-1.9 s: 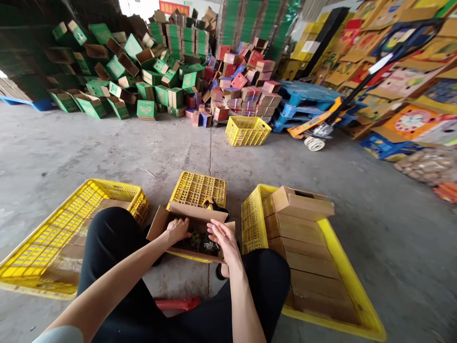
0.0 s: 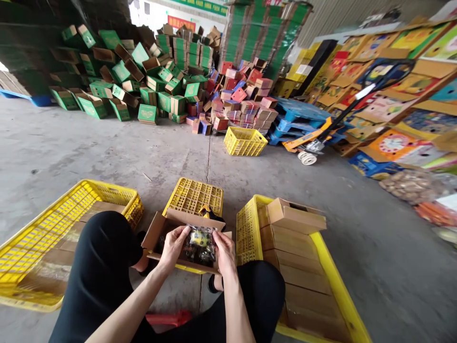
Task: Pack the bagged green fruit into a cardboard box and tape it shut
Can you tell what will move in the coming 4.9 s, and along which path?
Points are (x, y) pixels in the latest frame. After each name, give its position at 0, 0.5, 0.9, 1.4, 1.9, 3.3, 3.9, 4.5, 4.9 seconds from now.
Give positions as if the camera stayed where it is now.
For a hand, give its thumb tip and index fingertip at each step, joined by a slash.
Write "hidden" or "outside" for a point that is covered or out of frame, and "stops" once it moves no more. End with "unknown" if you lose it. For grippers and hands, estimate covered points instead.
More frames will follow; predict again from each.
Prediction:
left hand: (191, 227)/(193, 230) (190, 229)/(190, 234) (189, 229)/(188, 235) (185, 223)/(192, 225) (193, 234)/(195, 227) (192, 231)/(194, 225) (193, 236)/(191, 225) (193, 234)/(182, 219) (195, 238)/(185, 217)

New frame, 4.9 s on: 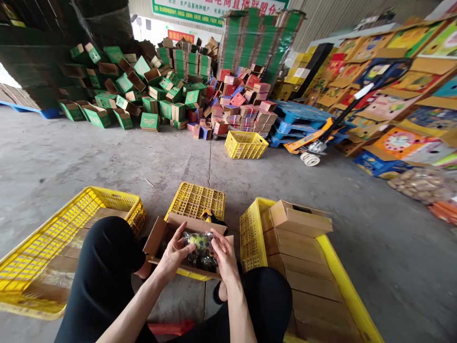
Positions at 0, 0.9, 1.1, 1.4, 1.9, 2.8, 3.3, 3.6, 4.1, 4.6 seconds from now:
green fruit in dotted plastic bag: (199, 241) (176, 235) (177, 235) (174, 239) (164, 244) stops
green fruit in dotted plastic bag: hidden (192, 252) (192, 252) (192, 252) (194, 249) (198, 243) (201, 240) (202, 241) (202, 239) (200, 238)
left hand: (195, 242)/(186, 221) (176, 240)/(172, 235) (172, 240)/(176, 234) (171, 233)/(180, 233) unknown

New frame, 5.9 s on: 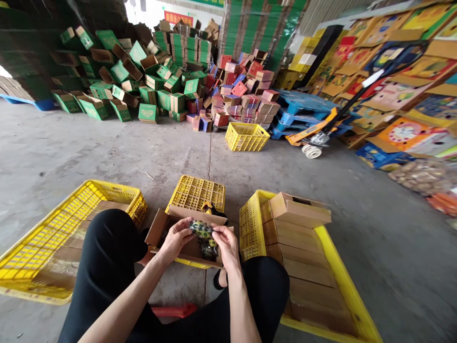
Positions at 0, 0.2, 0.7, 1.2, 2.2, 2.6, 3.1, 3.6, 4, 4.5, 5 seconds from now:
green fruit in dotted plastic bag: (201, 230) (202, 231) (202, 228) (203, 229) (204, 229) (203, 227) (205, 234) (207, 230) (207, 230) (205, 228) (193, 233)
left hand: (194, 227)/(191, 219) (194, 223)/(193, 219) (194, 227)/(189, 224) (196, 227)/(193, 219) (199, 231)/(198, 219) (205, 236)/(202, 224) (204, 243)/(207, 230) (202, 232)/(202, 222) (205, 232)/(203, 227) (203, 231)/(198, 214) (192, 235)/(194, 226)
right hand: (213, 232)/(215, 230) (213, 234)/(215, 234) (216, 230)/(216, 231) (213, 232)/(215, 233) (204, 241)/(207, 226) (204, 240)/(206, 227) (203, 238)/(206, 226) (212, 236)/(216, 225) (211, 238)/(214, 224) (211, 233)/(212, 228) (220, 226)/(217, 225)

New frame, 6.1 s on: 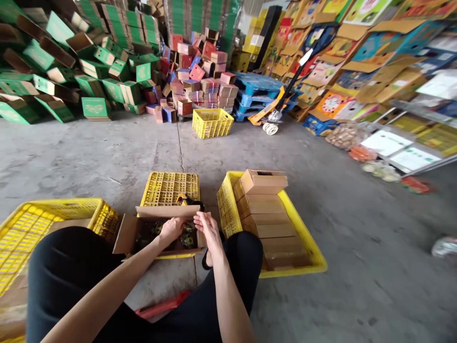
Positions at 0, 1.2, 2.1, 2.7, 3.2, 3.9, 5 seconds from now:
green fruit in dotted plastic bag: (186, 227) (180, 219) (182, 220) (184, 221) (180, 218) stops
left hand: (185, 226)/(188, 226) (167, 219)/(165, 219) (169, 217)/(167, 223) (174, 219)/(177, 217) (172, 222)/(172, 214) (170, 222)/(172, 215) (170, 224)/(169, 213)
right hand: (201, 212)/(196, 213) (188, 218)/(190, 208) (193, 217)/(195, 208) (195, 217)/(196, 209) (193, 214)/(190, 207) stops

